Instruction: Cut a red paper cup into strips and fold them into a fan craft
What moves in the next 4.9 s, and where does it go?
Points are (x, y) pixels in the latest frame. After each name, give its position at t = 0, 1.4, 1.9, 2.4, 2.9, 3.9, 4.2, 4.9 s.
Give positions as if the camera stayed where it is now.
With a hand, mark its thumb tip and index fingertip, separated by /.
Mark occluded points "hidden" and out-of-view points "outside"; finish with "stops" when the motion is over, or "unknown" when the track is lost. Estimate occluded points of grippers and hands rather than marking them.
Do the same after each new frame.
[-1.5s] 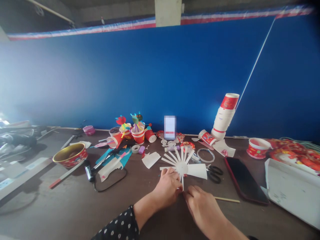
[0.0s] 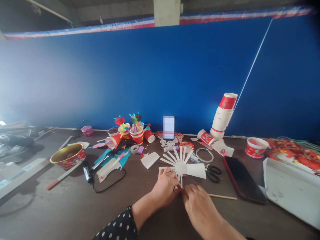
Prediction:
right hand: (188, 197)/(183, 197) (185, 186)/(182, 191) (186, 185)/(184, 190) (187, 195)/(182, 196) (187, 194)/(182, 194) (189, 197)/(182, 195) (190, 196)/(183, 197) (189, 189)/(185, 194)

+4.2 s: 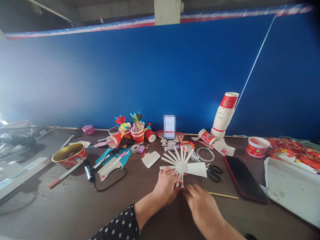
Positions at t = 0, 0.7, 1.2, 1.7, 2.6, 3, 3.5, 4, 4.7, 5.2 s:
left hand: (182, 188)/(183, 187) (181, 188)/(182, 190) (182, 190)/(182, 191) (181, 191)/(182, 191) (180, 190)/(181, 192) (181, 195)/(183, 195) (183, 194)/(182, 197) (181, 190)/(181, 195) stops
right hand: (190, 195)/(184, 195) (190, 188)/(186, 193) (188, 187)/(186, 194) (188, 189)/(185, 194) (188, 189)/(186, 193) (188, 190)/(185, 194) (192, 191)/(188, 195) (191, 196)/(187, 202) (191, 196)/(185, 200) (191, 196)/(185, 198)

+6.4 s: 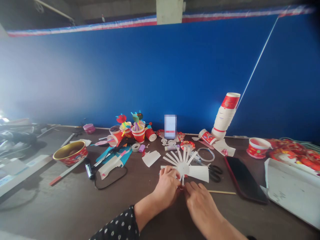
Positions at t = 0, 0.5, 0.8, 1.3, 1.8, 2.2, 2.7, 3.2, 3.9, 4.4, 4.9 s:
left hand: (182, 192)/(183, 191) (181, 186)/(181, 190) (182, 185)/(180, 190) (182, 185)/(182, 191) (182, 185)/(182, 188) (182, 184)/(183, 186) (183, 185)/(183, 185) (183, 184)/(183, 184) (184, 185)/(184, 182) (178, 183)/(182, 183) (183, 176)/(180, 181)
right hand: (189, 193)/(183, 195) (190, 193)/(183, 192) (192, 194)/(185, 192) (189, 192)/(184, 193) (193, 194)/(183, 188) (189, 193)/(182, 187) (190, 191)/(182, 186) (189, 190)/(182, 185) (192, 188)/(183, 182) stops

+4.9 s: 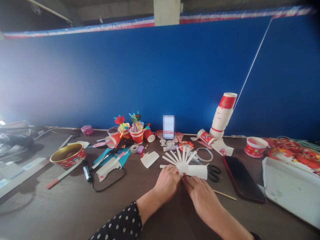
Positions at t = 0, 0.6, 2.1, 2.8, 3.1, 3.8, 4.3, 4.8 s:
thin wooden stick: (209, 189) (207, 183) (206, 181) (206, 181) (206, 181) (207, 181) (211, 182) (207, 181)
right hand: (192, 187)/(182, 180) (191, 186)/(183, 180) (191, 181)/(181, 176) (190, 174)/(188, 177) (190, 173)/(188, 177) (189, 173)/(189, 178) (194, 176)/(195, 180) (191, 180)/(190, 185)

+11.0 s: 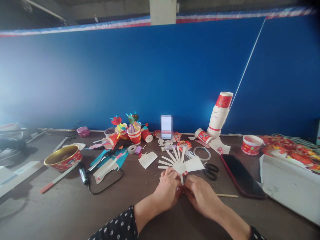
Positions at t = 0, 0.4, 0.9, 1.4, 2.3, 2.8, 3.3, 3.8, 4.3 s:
thin wooden stick: (210, 194) (211, 194) (209, 192) (208, 192) (207, 190) (207, 189) (207, 187) (209, 186) (206, 184)
right hand: (187, 188)/(185, 193) (189, 191)/(184, 196) (189, 194)/(185, 197) (187, 193)/(183, 195) (184, 190)/(185, 196) (185, 190)/(184, 195) (186, 190)/(182, 189) (190, 192)/(182, 189) (188, 190)/(181, 190)

